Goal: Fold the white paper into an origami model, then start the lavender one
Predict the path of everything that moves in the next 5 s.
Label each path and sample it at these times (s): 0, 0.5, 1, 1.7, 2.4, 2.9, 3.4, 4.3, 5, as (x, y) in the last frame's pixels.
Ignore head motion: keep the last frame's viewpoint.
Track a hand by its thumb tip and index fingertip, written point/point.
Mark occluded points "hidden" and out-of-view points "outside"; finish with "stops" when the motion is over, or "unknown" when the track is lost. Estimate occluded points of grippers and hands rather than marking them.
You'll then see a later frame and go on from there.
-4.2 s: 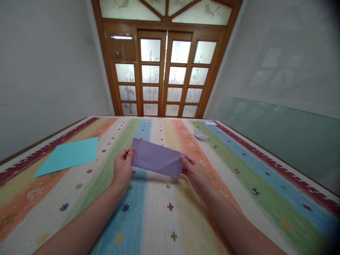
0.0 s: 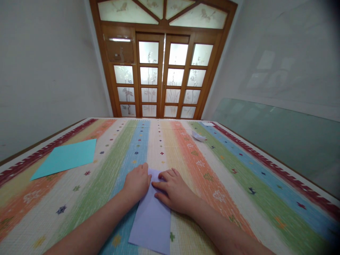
lavender origami paper: (153, 212) (153, 212) (153, 212) (154, 212) (154, 213) (153, 212) (154, 210) (152, 209) (159, 154)
left hand: (149, 175)/(147, 171) (151, 175)/(150, 177) (150, 175)/(149, 177) (151, 174)/(153, 173) (157, 178)/(163, 176) (156, 179)/(162, 176) (156, 179)/(153, 168) (156, 175)/(156, 161) (140, 156)/(139, 157)
right hand: (155, 196)/(152, 186) (162, 194)/(164, 188) (168, 194)/(173, 187) (168, 194)/(173, 183) (178, 225)/(181, 231) (170, 221)/(167, 228) (169, 181)/(171, 173) (169, 171)/(167, 172) (185, 154)/(179, 153)

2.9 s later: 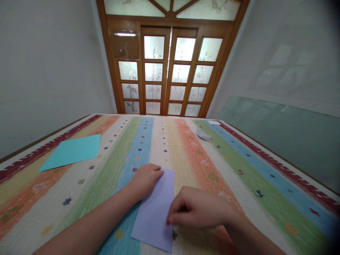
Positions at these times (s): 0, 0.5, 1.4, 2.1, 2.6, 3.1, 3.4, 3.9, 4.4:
lavender origami paper: (156, 209) (157, 208) (155, 206) (163, 151) (161, 158) (160, 171) (161, 171) (162, 172) (161, 164)
left hand: (159, 176)/(165, 174) (159, 176)/(156, 165) (159, 173)/(160, 158) (144, 152)/(142, 154) (144, 153)/(144, 153) (145, 160)/(144, 149) (145, 161)/(147, 153) (153, 166)/(152, 165) (159, 165)/(159, 162)
right hand: (174, 220)/(171, 227) (173, 179)/(175, 171) (173, 169)/(170, 170) (190, 153)/(184, 151) (176, 165)/(176, 160) (176, 167)/(174, 162) (179, 167)/(178, 160) (178, 168)/(174, 165) (166, 181)/(162, 174)

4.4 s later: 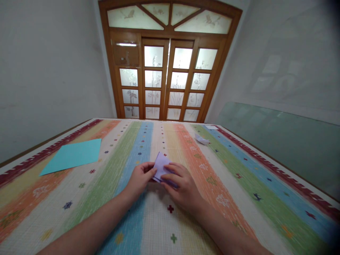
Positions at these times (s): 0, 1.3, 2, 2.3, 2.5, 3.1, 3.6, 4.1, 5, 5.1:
lavender origami paper: (161, 167) (168, 187) (169, 186) (169, 187) (168, 187) (164, 187) (162, 185) (163, 183) (161, 177) (161, 176)
left hand: (158, 168)/(158, 166) (158, 169)/(160, 173) (158, 170)/(160, 172) (158, 170)/(160, 172) (158, 169)/(159, 173) (155, 168)/(153, 173) (153, 165)/(151, 171) (152, 165)/(152, 170) (149, 162)/(149, 166) (149, 162)/(149, 167)
right hand: (165, 183)/(161, 177) (173, 172)/(171, 171) (173, 172)/(172, 175) (173, 172)/(173, 175) (172, 172)/(173, 175) (177, 168)/(176, 180) (175, 168)/(172, 176) (175, 167)/(171, 172) (171, 171)/(169, 165) (172, 170)/(170, 166)

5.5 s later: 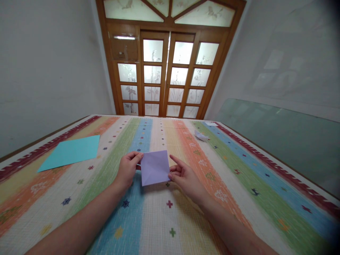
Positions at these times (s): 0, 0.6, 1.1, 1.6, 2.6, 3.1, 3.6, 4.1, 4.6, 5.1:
lavender origami paper: (155, 168) (154, 169) (155, 170) (156, 168) (160, 172) (160, 170) (159, 184) (169, 182) (169, 182) (167, 183)
left hand: (144, 155)/(144, 159) (144, 155)/(144, 159) (145, 156)/(144, 161) (144, 156)/(144, 160) (148, 156)/(149, 160) (150, 160)/(148, 154) (153, 171)/(158, 169) (159, 181)/(171, 179) (158, 181)/(167, 180) (161, 180)/(165, 178)
right hand: (169, 175)/(170, 156) (168, 183)/(169, 157) (166, 178)/(161, 167) (168, 170)/(167, 175) (172, 165)/(174, 157) (172, 166)/(173, 164) (165, 174)/(164, 170) (183, 156)/(176, 157) (177, 168)/(177, 160) (179, 172)/(178, 165)

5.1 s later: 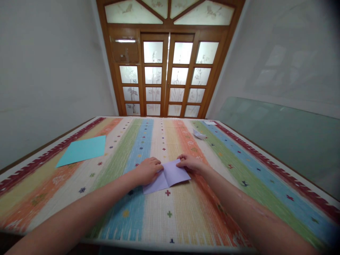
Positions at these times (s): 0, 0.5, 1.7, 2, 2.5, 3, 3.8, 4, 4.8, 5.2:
left hand: (161, 172)/(165, 171) (163, 175)/(168, 174) (160, 173)/(164, 166) (160, 173)/(164, 167) (160, 172)/(163, 167) (159, 172)/(164, 166) (166, 177)/(164, 168) (166, 178)/(165, 168) unknown
right hand: (177, 166)/(177, 160) (179, 167)/(178, 168) (169, 186)/(168, 189) (169, 186)/(167, 190) (170, 187)/(167, 190) (170, 187)/(168, 191) (169, 187)/(168, 192) (169, 187)/(168, 192) (170, 174)/(164, 168) (171, 176)/(166, 171)

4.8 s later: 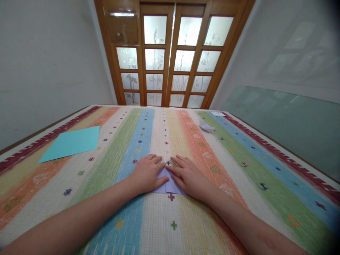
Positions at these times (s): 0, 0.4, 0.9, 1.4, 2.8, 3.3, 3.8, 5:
lavender origami paper: (168, 183) (169, 183) (170, 182) (171, 182) (161, 186) (162, 175) (166, 172) (161, 183)
right hand: (174, 175)/(166, 167) (175, 178)/(168, 170) (190, 188)/(191, 191) (203, 193)/(204, 197) (178, 178)/(172, 169) (199, 156)/(197, 144) (183, 160)/(184, 148) (179, 185)/(173, 187)

